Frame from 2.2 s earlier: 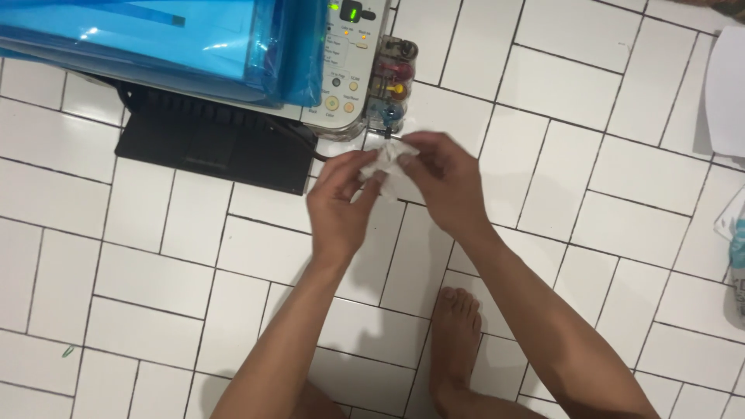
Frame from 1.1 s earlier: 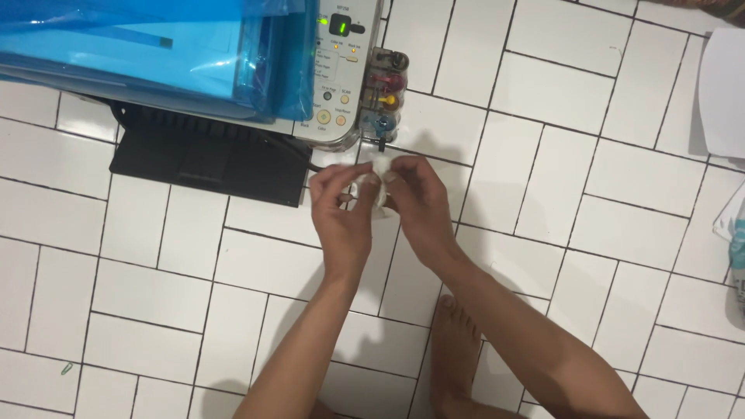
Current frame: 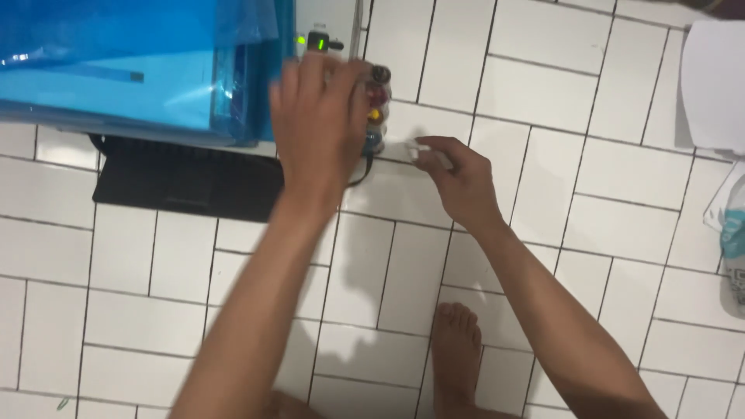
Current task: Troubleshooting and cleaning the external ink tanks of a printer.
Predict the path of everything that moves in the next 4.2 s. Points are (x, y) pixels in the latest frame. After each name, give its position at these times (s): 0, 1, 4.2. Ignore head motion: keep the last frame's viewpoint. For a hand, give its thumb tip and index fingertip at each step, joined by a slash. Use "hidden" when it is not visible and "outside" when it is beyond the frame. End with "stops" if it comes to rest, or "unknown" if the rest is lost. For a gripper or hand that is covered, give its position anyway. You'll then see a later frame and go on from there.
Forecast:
white tissue: (417, 151) (395, 51) (390, 66)
left hand: (362, 91)/(366, 78) (355, 65)/(351, 65) (352, 57)/(355, 49)
right hand: (422, 162)/(418, 145) (396, 60)/(395, 44) (392, 82)/(391, 64)

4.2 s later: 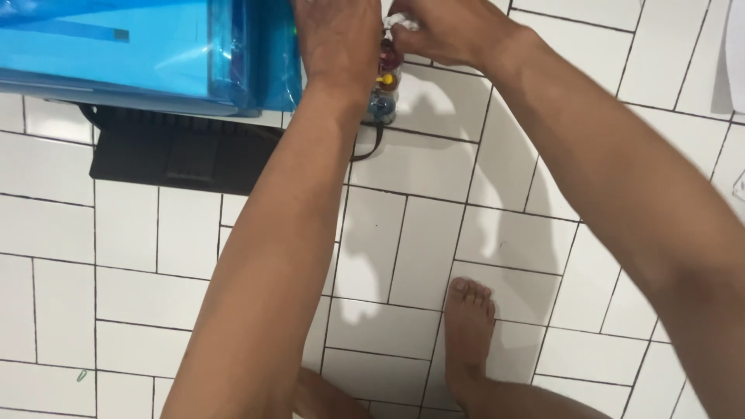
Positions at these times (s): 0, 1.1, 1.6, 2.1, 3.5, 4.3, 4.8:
white tissue: (399, 22) hidden hidden (456, 50) (423, 63) (380, 59) (378, 52)
right hand: (401, 41)/(400, 20) (398, 24)/(390, 15) (378, 40)/(382, 50) (455, 51)/(450, 34) (428, 63)/(431, 50) (396, 49)/(383, 37) (384, 54)/(385, 33)

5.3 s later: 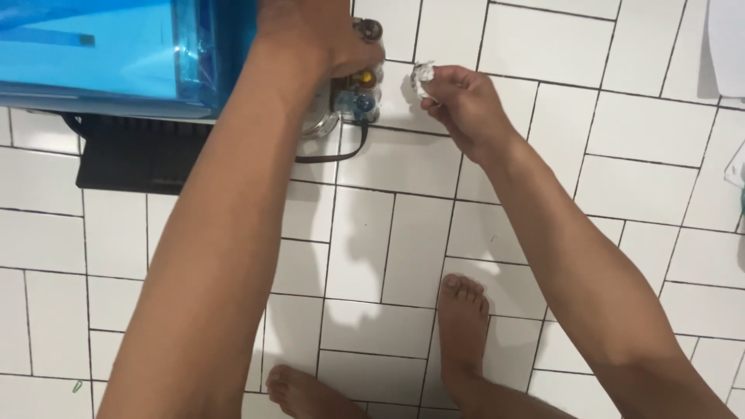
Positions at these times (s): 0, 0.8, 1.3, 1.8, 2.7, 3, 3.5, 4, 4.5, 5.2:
white tissue: (423, 80) (371, 89) (355, 83) (423, 90) (433, 110) (443, 162) (459, 131) (428, 164) (431, 122) (471, 126)
left hand: (373, 58)/(339, 18) (356, 66)/(336, 21) (334, 51)/(323, 40) unknown
right hand: (428, 82)/(423, 78) (380, 89)/(375, 73) (371, 80)/(367, 64) (430, 96)/(427, 88) (439, 108)/(431, 97) (469, 140)/(458, 130) (496, 126)/(499, 117) (476, 158)/(468, 153) (456, 134)/(459, 95) (490, 133)/(494, 122)

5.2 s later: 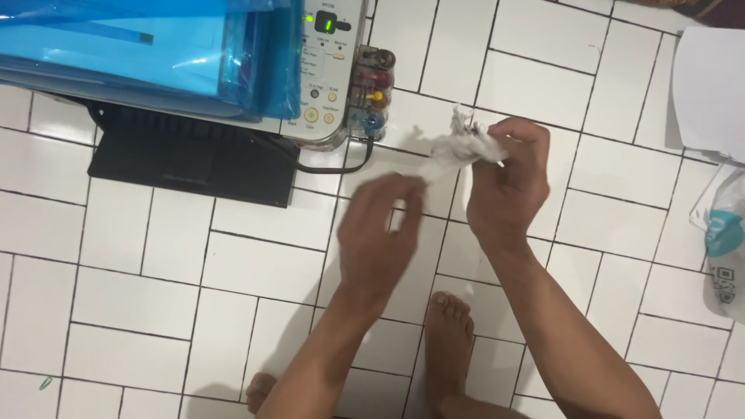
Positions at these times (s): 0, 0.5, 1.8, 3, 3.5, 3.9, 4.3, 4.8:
white tissue: (463, 144) (401, 142) (413, 185) (395, 128) (394, 121) (389, 121) (383, 122) hidden
left hand: (425, 203)/(431, 186) (398, 167)/(409, 161) (390, 193)/(398, 176) (357, 121)/(362, 119) (357, 121)/(357, 112) (346, 108)/(341, 107) (347, 109)/(346, 105) (347, 111)/(347, 104)
right hand: (479, 153)/(483, 141) (428, 186)/(420, 168) (418, 191)/(427, 169) (385, 133)/(387, 114) (386, 126)/(389, 104) (375, 142)/(369, 115) (376, 139)/(368, 120) (387, 127)/(374, 119)

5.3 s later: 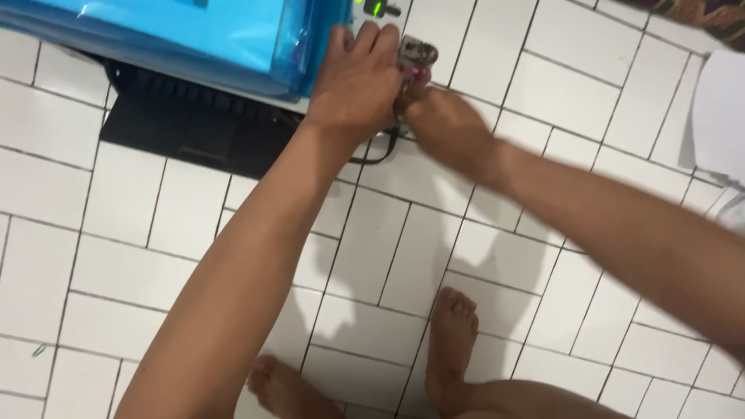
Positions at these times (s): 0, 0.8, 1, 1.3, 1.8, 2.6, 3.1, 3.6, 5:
white tissue: hidden hidden (443, 84) (441, 117) (433, 103) (441, 114) (445, 120) (444, 114) hidden
left hand: (390, 91)/(387, 84) (390, 85)/(390, 70) (390, 94)/(387, 90) (388, 102)/(386, 97) (389, 96)/(388, 90) (391, 89)/(385, 86) (389, 101)/(388, 94) (417, 86)/(419, 78) (392, 85)/(389, 84)
right hand: (429, 117)/(411, 110) (431, 105)/(410, 109) (448, 93)/(437, 88) (452, 116)/(444, 107) (431, 113)/(425, 99) (419, 110)/(410, 109) (446, 120)/(442, 120) (450, 113)/(447, 112) (420, 96)/(406, 93)

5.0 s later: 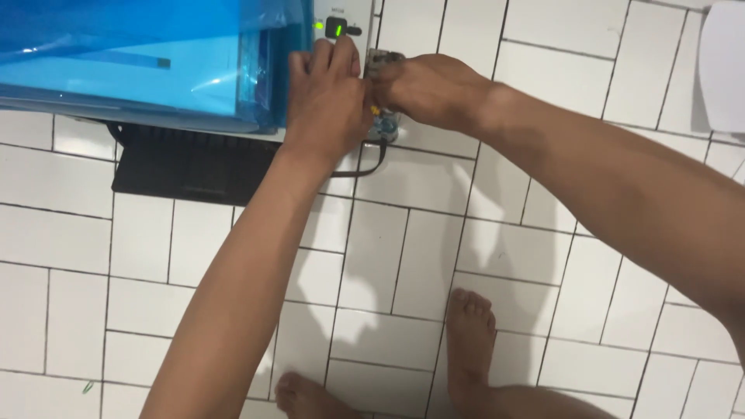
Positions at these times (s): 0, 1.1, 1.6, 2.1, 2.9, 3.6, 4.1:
white tissue: hidden (397, 89) (431, 90) (436, 83) (386, 75) (407, 61) (420, 52)
left hand: (364, 94)/(362, 92) (366, 102)/(366, 93) (366, 102)/(367, 94) (396, 72)/(391, 62) (359, 66)/(353, 64) (364, 63)/(360, 62) (367, 67)/(361, 62)
right hand: (394, 100)/(380, 99) (404, 93)/(403, 80) (441, 98)/(431, 91) (449, 91)/(442, 81) (410, 77)/(402, 74) (400, 71)/(389, 72) (423, 63)/(423, 63)

